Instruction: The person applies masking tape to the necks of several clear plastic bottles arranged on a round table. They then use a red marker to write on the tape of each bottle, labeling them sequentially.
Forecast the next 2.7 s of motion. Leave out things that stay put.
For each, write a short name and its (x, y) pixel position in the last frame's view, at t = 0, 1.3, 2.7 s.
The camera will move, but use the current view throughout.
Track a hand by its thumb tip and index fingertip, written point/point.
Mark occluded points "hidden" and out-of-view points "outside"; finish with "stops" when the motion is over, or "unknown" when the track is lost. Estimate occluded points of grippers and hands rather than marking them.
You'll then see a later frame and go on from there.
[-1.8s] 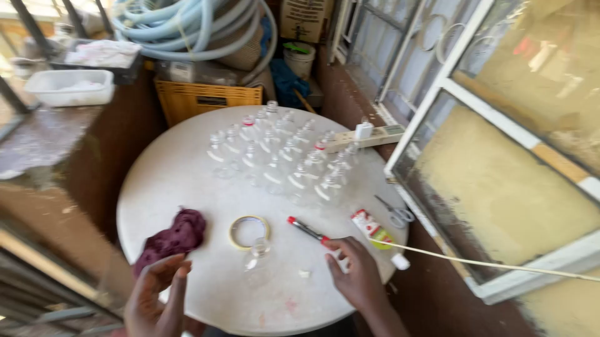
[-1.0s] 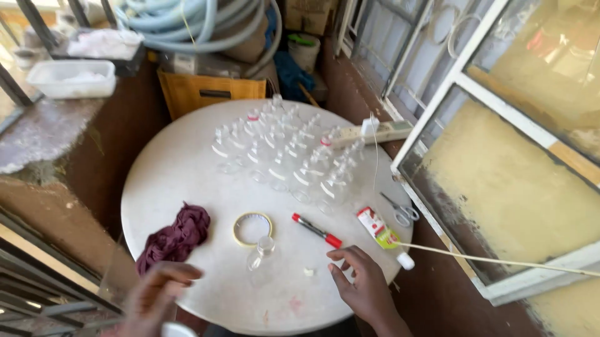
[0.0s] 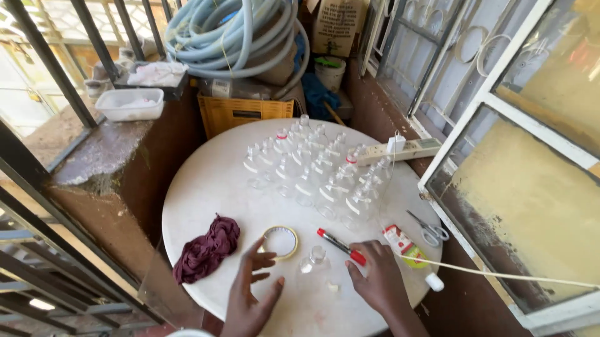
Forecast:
clear plastic bottle: (314, 268) (307, 263) (242, 245)
left hand: (284, 279)/(268, 241) (306, 278)/(298, 262) (256, 264)/(249, 247)
right hand: (350, 264)/(350, 250) (339, 271)/(336, 249) (368, 270)/(370, 253)

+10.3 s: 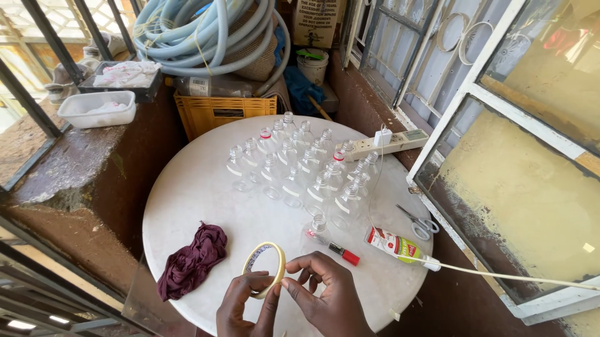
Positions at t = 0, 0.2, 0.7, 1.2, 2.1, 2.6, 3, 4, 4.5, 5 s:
roll of masking tape: (264, 270) (264, 273) (267, 279) (266, 281) (270, 281) (274, 278) (270, 276) (253, 271) (270, 276) (265, 271)
left hand: (278, 284)/(275, 284) (283, 290)/(278, 289) (286, 299)/(284, 300) (286, 302)/(284, 306) (287, 297)/(287, 300) (291, 299)/(289, 301) (284, 297)/(281, 294) (269, 285)/(266, 280) (286, 300)/(289, 291) (282, 287)/(284, 288)
right hand: (284, 282)/(286, 272) (286, 283)/(288, 279) (289, 292)/(308, 285) (287, 294)/(311, 293) (292, 294)/(313, 298) (297, 292)/(315, 298) (301, 289)/(304, 281) (285, 319)/(286, 321) (297, 278)/(296, 283) (295, 300)/(298, 307)

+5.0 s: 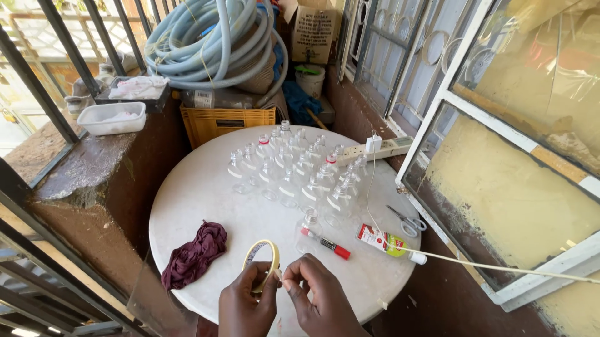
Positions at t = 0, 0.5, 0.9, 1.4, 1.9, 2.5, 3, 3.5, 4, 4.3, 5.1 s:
clear plastic bottle: (308, 231) (308, 231) (308, 231) (308, 231) (308, 231) (308, 231) (308, 231) (308, 231) (308, 231) (308, 231) (299, 239)
roll of masking tape: (262, 265) (265, 263) (255, 263) (247, 260) (247, 260) (261, 269) (263, 273) (240, 266) stops
strip of masking tape: hidden hidden hidden hidden hidden hidden (271, 267) (283, 265) (279, 273) (282, 272) (325, 262)
left hand: (275, 272)/(277, 274) (270, 272)/(271, 277) (268, 270)/(270, 269) (262, 274)/(267, 262) (265, 274)/(267, 262) (263, 272)/(276, 271) (262, 272)/(273, 280) (255, 281)/(256, 265) (272, 268)/(270, 278) (278, 269)/(279, 271) (311, 252)/(301, 245)
right hand: (286, 279)/(289, 286) (287, 279)/(289, 283) (283, 276)/(296, 270) (279, 266)/(269, 256) (271, 269)/(267, 267) (271, 268)/(272, 272) (276, 268)/(276, 271) (288, 272)/(280, 262) (282, 279)/(275, 266) (287, 272)/(291, 267) (321, 255)/(324, 255)

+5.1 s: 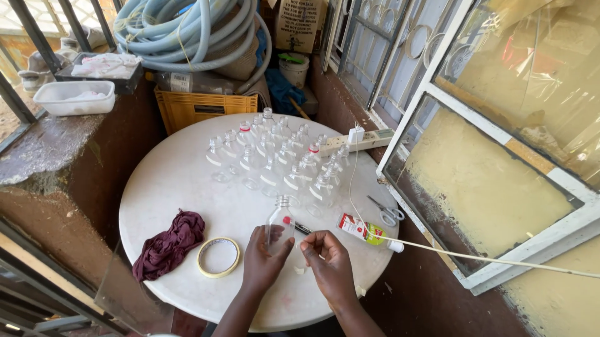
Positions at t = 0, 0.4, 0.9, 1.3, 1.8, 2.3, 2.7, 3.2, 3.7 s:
clear plastic bottle: (279, 227) (272, 239) (271, 242) (270, 242) (271, 237) (270, 238) (265, 241) (259, 243) (258, 246)
strip of masking tape: (306, 251) (274, 242) (271, 243) (270, 241) (269, 239) (265, 241) (264, 239) (258, 239) (256, 242)
left hand: (291, 240)/(282, 234) (286, 254)/(276, 239) (284, 254)/(275, 242) (282, 254)/(275, 238) (279, 251)/(276, 236) (265, 242)/(271, 238) (255, 242)/(265, 235) (244, 241)/(261, 236) (246, 242)/(262, 235)
right hand: (302, 244)/(304, 244) (280, 240)/(283, 242) (277, 240)/(281, 243) (277, 241)/(280, 243) (274, 237)/(279, 240) (274, 237)/(278, 239) (275, 238)/(276, 235) (281, 231)/(276, 226) (263, 240)/(266, 229)

